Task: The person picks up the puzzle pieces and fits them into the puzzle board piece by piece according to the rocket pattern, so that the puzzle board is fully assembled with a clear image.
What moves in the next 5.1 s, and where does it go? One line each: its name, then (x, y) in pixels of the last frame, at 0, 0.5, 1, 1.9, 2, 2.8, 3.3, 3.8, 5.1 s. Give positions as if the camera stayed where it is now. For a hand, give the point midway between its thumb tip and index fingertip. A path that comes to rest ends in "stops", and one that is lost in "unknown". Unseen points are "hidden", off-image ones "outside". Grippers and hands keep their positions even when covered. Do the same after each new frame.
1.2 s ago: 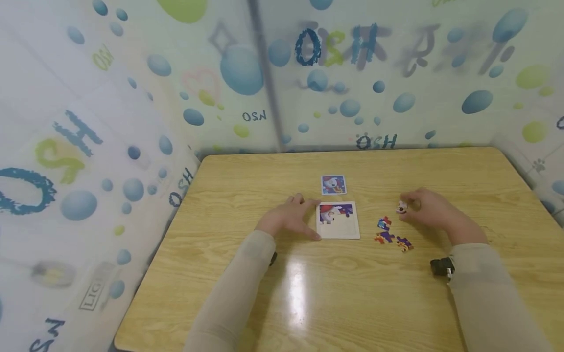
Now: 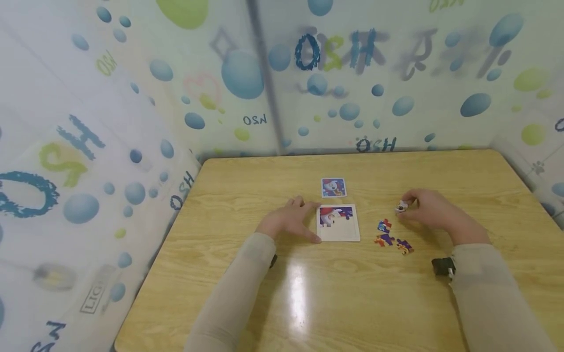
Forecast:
white puzzle piece with dark spot: (401, 207) (384, 198) (361, 201) (338, 216) stops
right hand: (395, 208) (377, 200) (354, 203) (332, 218) (331, 219) (330, 221) (330, 221) (330, 221) (408, 203)

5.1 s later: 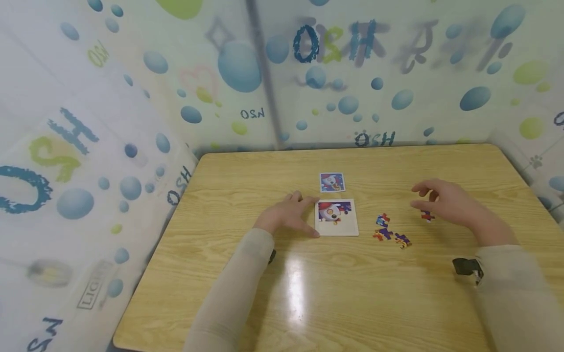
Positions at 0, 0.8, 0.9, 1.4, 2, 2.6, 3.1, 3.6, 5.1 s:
red and purple puzzle piece: (427, 215) (426, 213) (425, 214) (419, 216) (420, 218) (420, 218) (420, 218) (407, 210) (349, 211)
right hand: (406, 198) (424, 212) (422, 214) (415, 217) (419, 219) (419, 219) (419, 220) (407, 213) (346, 217)

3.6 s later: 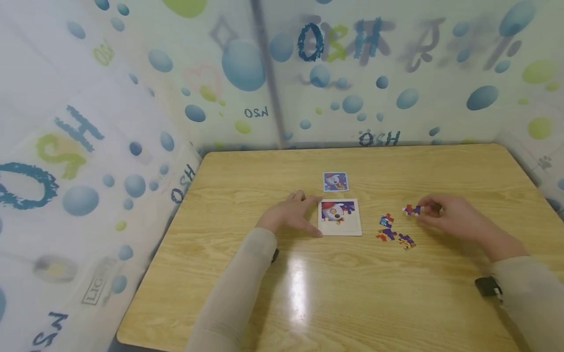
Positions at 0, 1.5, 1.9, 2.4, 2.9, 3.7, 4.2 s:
red and purple puzzle piece: (412, 210) (353, 211) stops
right hand: (412, 214) (349, 217) (349, 217) (346, 217) (344, 218) (344, 218) (365, 210)

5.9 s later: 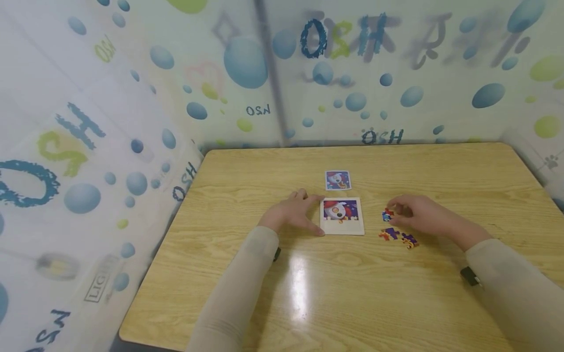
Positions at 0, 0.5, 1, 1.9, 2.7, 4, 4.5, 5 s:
blue and red puzzle piece: (388, 215) (387, 215) (387, 213) (340, 219) (330, 223) stops
right hand: (383, 215) (384, 218) (385, 217) (338, 221) (329, 226) (327, 221) (351, 209) (372, 216)

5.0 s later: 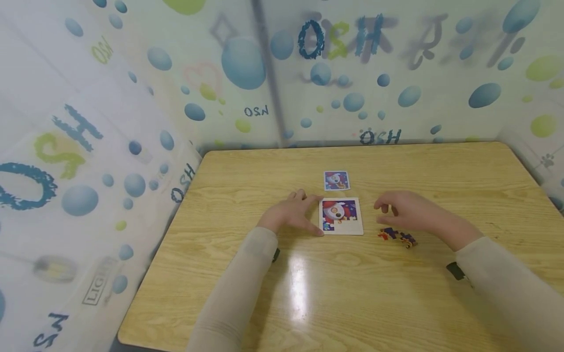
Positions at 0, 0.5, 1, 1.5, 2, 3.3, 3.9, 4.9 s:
purple and orange puzzle piece: (388, 234) (386, 233) (385, 223) (387, 221) (386, 218) (385, 222) (375, 213) (341, 222)
right hand: (371, 216) (380, 230) (377, 224) (379, 212) (381, 220) (384, 225) (375, 217) (338, 224)

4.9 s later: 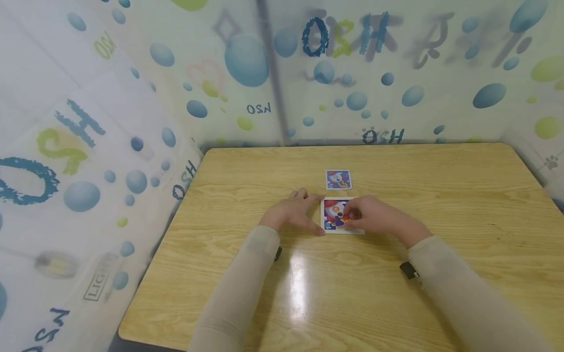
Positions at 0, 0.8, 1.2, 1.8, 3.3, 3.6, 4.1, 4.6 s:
right hand: (340, 223) (340, 226) (340, 227) (338, 227) (361, 216) (388, 222) (406, 238) (407, 242)

